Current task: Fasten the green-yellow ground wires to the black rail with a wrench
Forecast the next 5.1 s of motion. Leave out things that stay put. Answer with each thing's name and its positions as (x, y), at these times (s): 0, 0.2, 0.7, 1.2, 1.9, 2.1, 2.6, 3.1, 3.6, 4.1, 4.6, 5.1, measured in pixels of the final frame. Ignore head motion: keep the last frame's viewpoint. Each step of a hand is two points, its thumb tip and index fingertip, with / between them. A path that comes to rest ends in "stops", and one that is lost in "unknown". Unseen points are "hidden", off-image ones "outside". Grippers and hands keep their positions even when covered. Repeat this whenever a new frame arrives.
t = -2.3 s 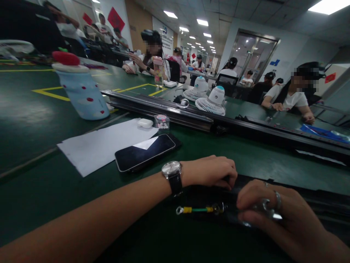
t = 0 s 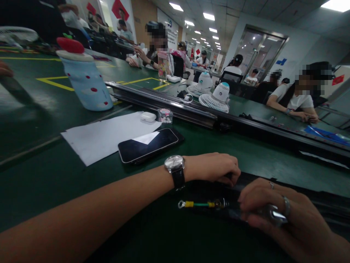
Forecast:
silver metal wrench: (271, 214) (270, 213) (264, 216) (268, 220) (269, 225) (275, 225) (269, 215) (268, 216) (266, 211) (268, 204) (263, 208) (273, 227)
right hand: (249, 214)/(246, 215) (248, 214)/(246, 215) (241, 219)/(244, 218) (243, 219)/(246, 218) (248, 222)/(243, 228) (252, 224)/(248, 225) (249, 216)/(246, 217) (249, 219)/(246, 218) (249, 213)/(246, 216) (252, 213)/(248, 214) (247, 213)/(242, 211) (257, 225)/(247, 231)

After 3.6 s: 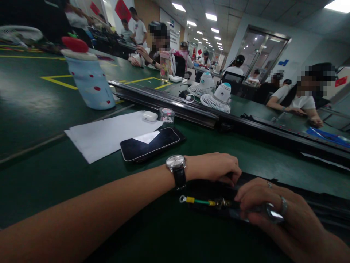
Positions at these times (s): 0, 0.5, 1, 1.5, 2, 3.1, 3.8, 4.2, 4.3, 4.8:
silver metal wrench: (266, 210) (269, 204) (263, 207) (273, 226) (272, 208) (271, 209) (271, 221) (275, 208) (272, 209) (273, 226)
right hand: (249, 212)/(246, 215) (252, 212)/(249, 213) (248, 213)/(243, 210) (257, 225)/(247, 229) (252, 210)/(251, 210) (250, 212)/(250, 212) (254, 221)/(250, 224) (254, 211)/(254, 211) (251, 211)/(252, 211) (252, 224)/(246, 225)

